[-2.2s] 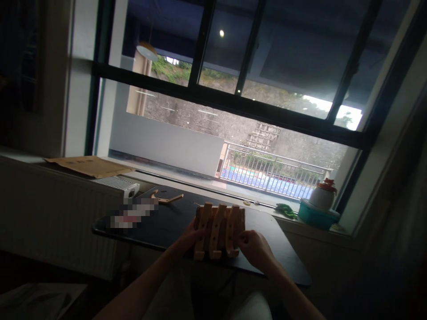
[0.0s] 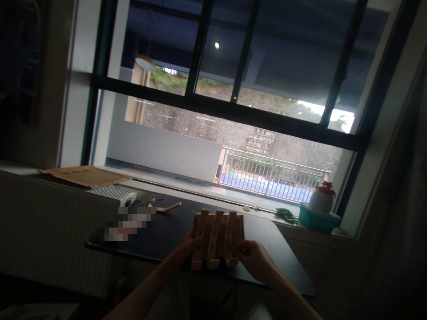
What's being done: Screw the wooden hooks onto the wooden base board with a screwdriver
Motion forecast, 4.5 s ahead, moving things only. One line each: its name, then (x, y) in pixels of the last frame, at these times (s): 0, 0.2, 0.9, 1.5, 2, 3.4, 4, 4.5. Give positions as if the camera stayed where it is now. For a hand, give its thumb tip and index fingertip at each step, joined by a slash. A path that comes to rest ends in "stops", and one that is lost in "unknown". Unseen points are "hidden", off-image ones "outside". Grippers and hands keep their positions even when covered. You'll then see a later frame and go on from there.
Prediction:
right hand: (241, 252)/(235, 252) (241, 253)/(236, 255) (241, 249)/(234, 252) (244, 255)/(237, 257) (249, 258)/(238, 253) (242, 252)/(239, 254) stops

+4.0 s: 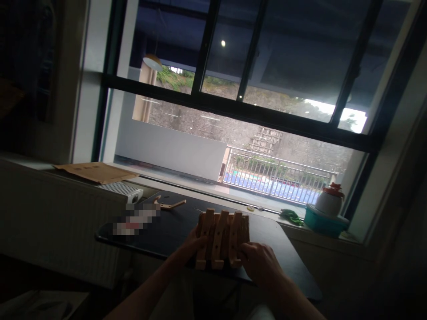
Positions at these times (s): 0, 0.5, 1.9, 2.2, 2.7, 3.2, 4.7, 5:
right hand: (244, 253)/(241, 259) (246, 254)/(239, 248) (245, 251)/(240, 256) (246, 257)/(238, 249) (245, 256)/(240, 261) (249, 256)/(241, 249) (245, 253)/(241, 256) (244, 254)/(240, 252)

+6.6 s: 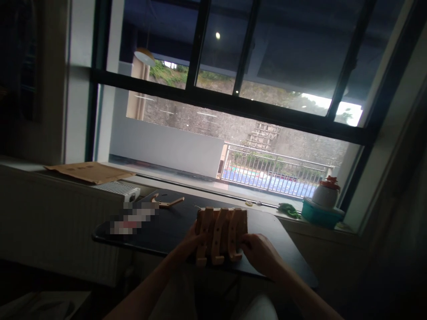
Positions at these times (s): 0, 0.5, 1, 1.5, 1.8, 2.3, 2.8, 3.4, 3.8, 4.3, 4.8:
right hand: (244, 246)/(240, 250) (248, 250)/(237, 249) (244, 241)/(240, 242) (246, 247)/(240, 250) (244, 246)/(241, 244) (243, 245)/(238, 246) (250, 244)/(241, 240) (249, 245)/(242, 241) (248, 247)/(241, 251) (245, 247)/(241, 247) (244, 246)/(239, 246)

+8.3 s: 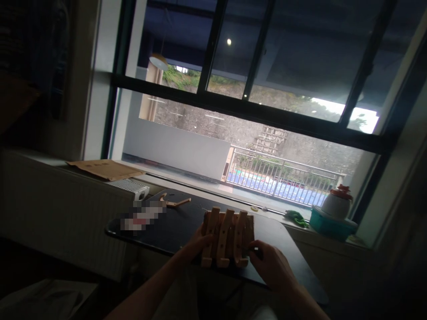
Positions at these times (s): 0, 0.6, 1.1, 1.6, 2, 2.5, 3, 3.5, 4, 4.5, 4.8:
wooden base board with attached hooks: (228, 237) (228, 238) (228, 238) (228, 238) (227, 237) (227, 238) (228, 241) (214, 280) (219, 272) (225, 282) (226, 284)
black-handled screwdriver: (254, 251) (255, 251) (254, 254) (253, 257) (265, 252) (253, 259) (260, 251) (234, 238) (227, 235) (222, 239) (217, 248)
left hand: (216, 238)/(218, 223) (216, 238)/(218, 224) (216, 237)/(219, 226) (215, 237)/(218, 226) (215, 236)/(218, 228) (215, 221)/(216, 230) (239, 238)/(231, 237) (208, 248)/(221, 235) (214, 240)/(218, 238) (216, 265)/(220, 249) (217, 264)/(218, 253)
right hand: (253, 253)/(248, 249) (252, 250)/(248, 249) (257, 257)/(245, 259) (257, 254)/(252, 257) (265, 253)/(262, 250) (251, 262)/(247, 256) (260, 254)/(258, 251) (233, 242)/(229, 243) (230, 238)/(227, 241) (229, 238)/(225, 245) (225, 242)/(224, 245)

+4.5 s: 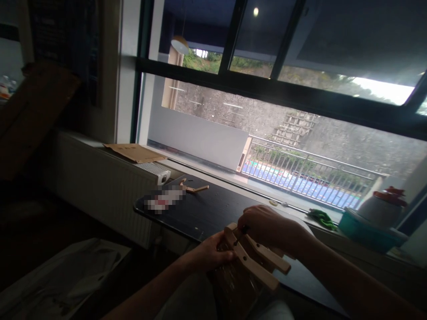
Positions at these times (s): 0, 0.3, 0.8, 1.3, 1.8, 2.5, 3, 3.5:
wooden base board with attached hooks: (243, 274) (243, 275) (245, 276) (245, 278) (248, 253) (254, 238) stops
black-handled screwdriver: (243, 232) (237, 240) (239, 238) (237, 243) (276, 207) (292, 224) (297, 236) (288, 222)
curved wooden hook: (193, 188) (193, 188) (193, 188) (193, 188) (193, 188) (191, 190) (202, 187) (215, 183)
left hand: (235, 256)/(239, 240) (236, 256)/(236, 244) (235, 258)/(234, 243) (234, 257)/(235, 245) (241, 237)/(237, 230) (214, 196)/(212, 192) unknown
right hand: (251, 232)/(246, 239) (247, 236)/(245, 239) (251, 233)/(250, 239) (249, 234)/(248, 243) (275, 210)/(272, 214) (292, 227)/(293, 222) (297, 244)/(297, 239) (284, 231)/(283, 221)

